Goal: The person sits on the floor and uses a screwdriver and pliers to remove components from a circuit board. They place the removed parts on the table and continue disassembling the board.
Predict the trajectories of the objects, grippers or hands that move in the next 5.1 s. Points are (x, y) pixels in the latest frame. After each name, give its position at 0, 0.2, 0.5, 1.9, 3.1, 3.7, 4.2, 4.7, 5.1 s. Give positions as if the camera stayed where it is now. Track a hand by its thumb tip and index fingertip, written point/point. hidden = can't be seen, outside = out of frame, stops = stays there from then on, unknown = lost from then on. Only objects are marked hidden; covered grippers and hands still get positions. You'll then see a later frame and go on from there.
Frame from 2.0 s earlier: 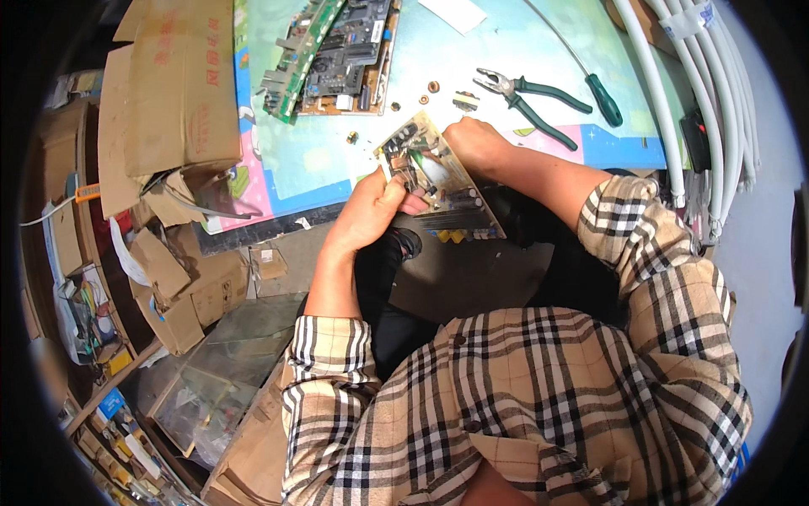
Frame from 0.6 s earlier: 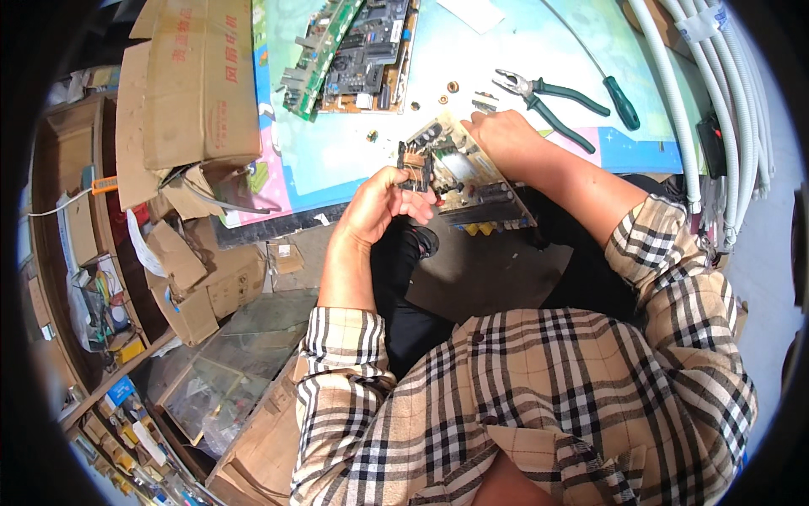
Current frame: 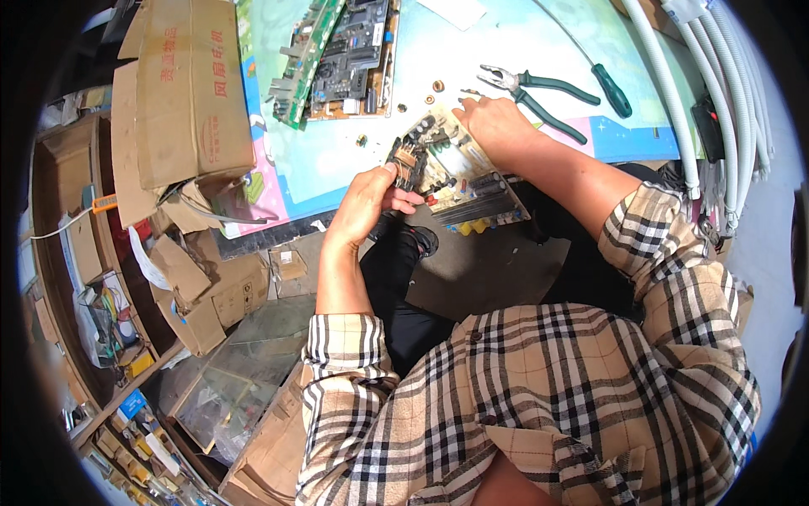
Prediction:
beige circuit board: (460, 175) (453, 164) (438, 163) (436, 138) (435, 145) (433, 146) (392, 195) stops
large copper-wound transformer: (406, 162) (391, 163) (390, 164) (384, 164) (381, 167) (377, 178) (366, 154) (345, 173) (355, 186)
yellow-handled cutting pliers: hidden (478, 130) (475, 78) (415, 184) (418, 186) (408, 168) (406, 152) (424, 63) (514, 10)
left hand: (390, 162)/(412, 170) (370, 161)/(401, 162) (378, 157)/(394, 164) (373, 166)/(391, 168) (367, 168)/(386, 169) (370, 158)/(384, 162) (358, 135)/(365, 140) (327, 151)/(349, 148) (330, 169)/(356, 162)
right hand: (472, 147)/(468, 126) (488, 136)/(486, 132) (483, 89)/(488, 86) (404, 184)/(415, 201) (402, 183)/(413, 203) (423, 176)/(429, 177) (388, 154)/(395, 176) (416, 82)/(425, 93) (505, 27)/(511, 40)

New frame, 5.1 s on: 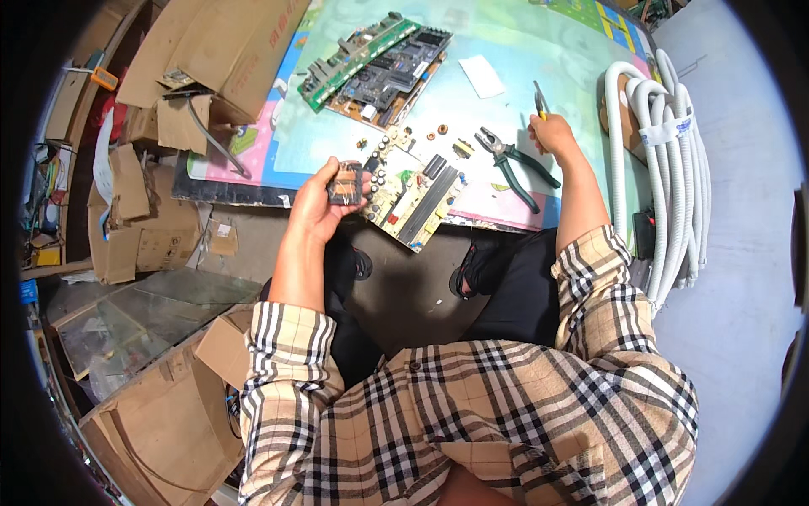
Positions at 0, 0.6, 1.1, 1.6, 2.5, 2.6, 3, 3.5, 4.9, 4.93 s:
large copper-wound transformer: (346, 183) (334, 202) (340, 193) (320, 146) stops
yellow-handled cutting pliers: (541, 106) (542, 117) (530, 123) (522, 108) (418, 118) (417, 123) (404, 119) hidden hidden hidden
left hand: (331, 158)/(354, 165) (312, 179)/(339, 184) (332, 170)/(346, 176) (318, 139)/(317, 141) (402, 130)/(413, 156) (403, 130)/(414, 159) (407, 133)/(415, 161) (409, 127)/(418, 147) (404, 146)/(418, 173) (405, 148)/(418, 175)
right hand: (527, 116)/(525, 129) (523, 117)/(521, 130) (532, 132)/(534, 136) (521, 112)/(514, 117) (434, 101)/(427, 121) (431, 103)/(423, 120) (421, 112)/(418, 128) (420, 112)/(414, 127) (417, 138)/(414, 155) (417, 140)/(416, 157)

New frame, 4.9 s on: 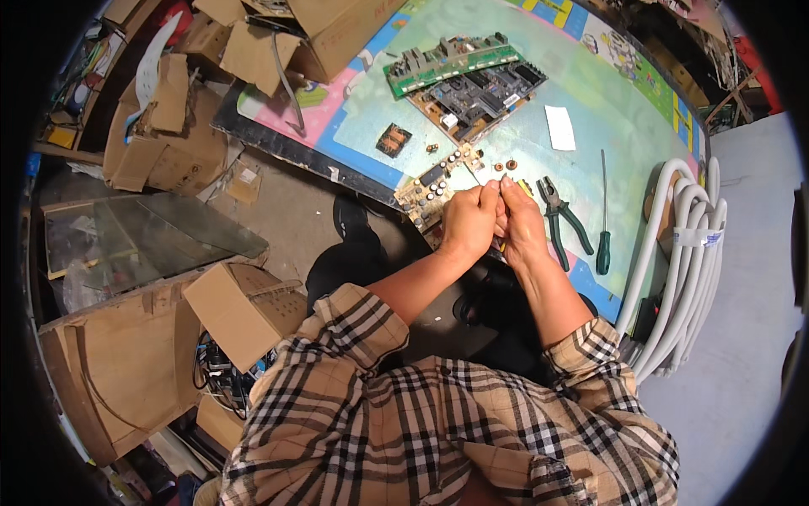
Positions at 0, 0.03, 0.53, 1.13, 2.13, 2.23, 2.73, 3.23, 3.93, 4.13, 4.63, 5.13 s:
large copper-wound transformer: (393, 140) (393, 140) (395, 134) (396, 130) (436, 148) (436, 148) (402, 134) (422, 133) (433, 128) (420, 124) (450, 111) (552, 129)
yellow-handled cutting pliers: hidden hidden (604, 172) (610, 195) stops
small yellow transformer: (525, 188) (525, 188) (525, 188) (525, 188) (525, 188) (525, 188) (525, 188) hidden hidden hidden hidden (586, 153)
left hand: (495, 182)/(496, 212) (494, 184)/(495, 214) (391, 131)/(379, 135) (395, 148)/(378, 129) (425, 133)/(430, 149) (425, 133)/(431, 149) (403, 130)/(398, 141) (428, 149)/(397, 132) (430, 146)/(414, 130) (417, 138)/(395, 129) (446, 124)/(429, 117) (541, 147)/(523, 131)
right hand: (506, 178)/(499, 194) (506, 180)/(499, 197) (597, 173)/(599, 164) (566, 164)/(567, 155) (487, 206)/(510, 194) (490, 204)/(511, 194) (547, 172)/(545, 174) (524, 176)/(524, 164) (491, 164)/(473, 148) (487, 157)/(481, 153) (476, 158)/(463, 146) (572, 159)/(575, 143)

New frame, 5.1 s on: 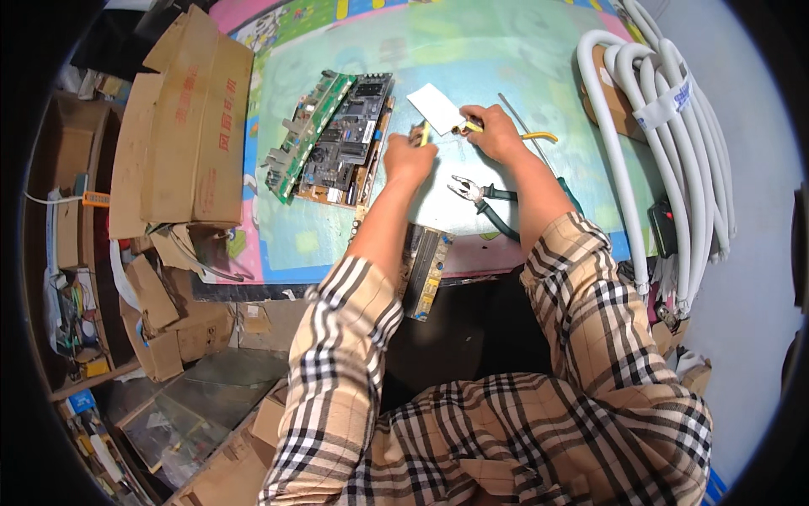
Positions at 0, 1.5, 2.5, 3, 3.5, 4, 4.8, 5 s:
beige circuit board: (421, 263) (421, 263) (389, 258) (387, 262) (386, 265) (349, 300) (280, 249) (260, 270)
large copper-wound transformer: (420, 134) (449, 110) stops
left hand: (431, 150)/(410, 146) (324, 264)/(324, 264) (388, 274)/(386, 261) (389, 278)/(386, 264) (391, 277)/(388, 264) (362, 280)/(361, 265) (272, 272)/(275, 272) (292, 214)/(297, 216)
right hand: (471, 134)/(464, 116) (412, 148)/(418, 149) (438, 200)/(438, 192) (434, 204)/(429, 192) (436, 205)/(432, 193) (427, 196)/(425, 190) (427, 211)/(427, 199) (444, 198)/(442, 185)

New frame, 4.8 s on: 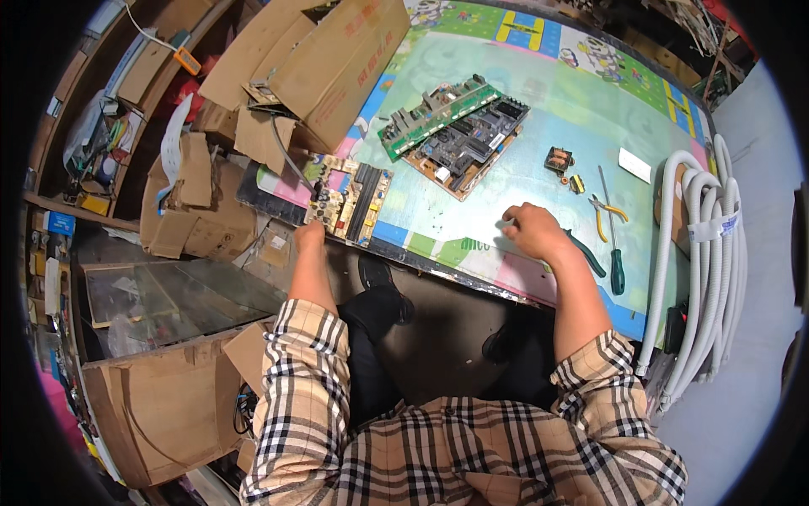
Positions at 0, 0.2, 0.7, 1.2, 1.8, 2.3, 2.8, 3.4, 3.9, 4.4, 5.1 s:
long green circuit board: (437, 116) (437, 116) (436, 114) (450, 99) (545, 136) (539, 133) (522, 144) (530, 142) (537, 146) (520, 162) (514, 170)
left hand: (320, 221)/(321, 223) (378, 178)/(381, 183) (379, 137)/(385, 141) (404, 122)/(400, 121) (424, 180)/(416, 175) (425, 187)/(421, 186) (422, 191)/(416, 194) (423, 193)/(420, 197) (427, 197)/(426, 201) (435, 205)/(430, 210) (444, 204)/(414, 159)
right hand: (507, 229)/(508, 222) (525, 225)/(526, 216) (510, 228)/(512, 217) (503, 224)/(505, 213) (543, 153)/(533, 136) (528, 163)/(526, 142) (530, 161)/(521, 145) (518, 165)/(516, 156) (519, 167)/(518, 157) (535, 165)/(525, 155) (508, 177)/(503, 173)

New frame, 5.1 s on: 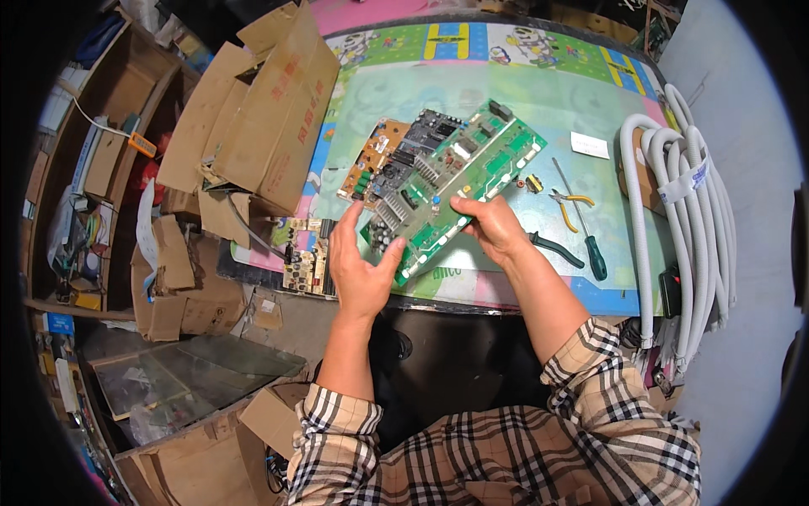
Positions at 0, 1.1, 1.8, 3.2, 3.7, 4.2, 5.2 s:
long green circuit board: (453, 192) (304, 217) (319, 240) (319, 240) (319, 240) (319, 240) hidden
dark grey circuit board: (417, 142) (417, 142) (416, 164) (481, 125) (477, 146) (446, 155) (328, 237)
left hand: (398, 240)/(359, 207) (295, 240)/(288, 237) (392, 211)/(356, 186) (439, 207)/(402, 146) (419, 213)/(368, 170) (382, 218)/(383, 210) (295, 238)/(302, 249)
right hand: (453, 197)/(449, 194) (456, 194)/(443, 198) (457, 201)/(449, 207) (458, 179)/(457, 179) (479, 171)/(468, 166) (470, 174)/(459, 168) (406, 287)/(408, 271)

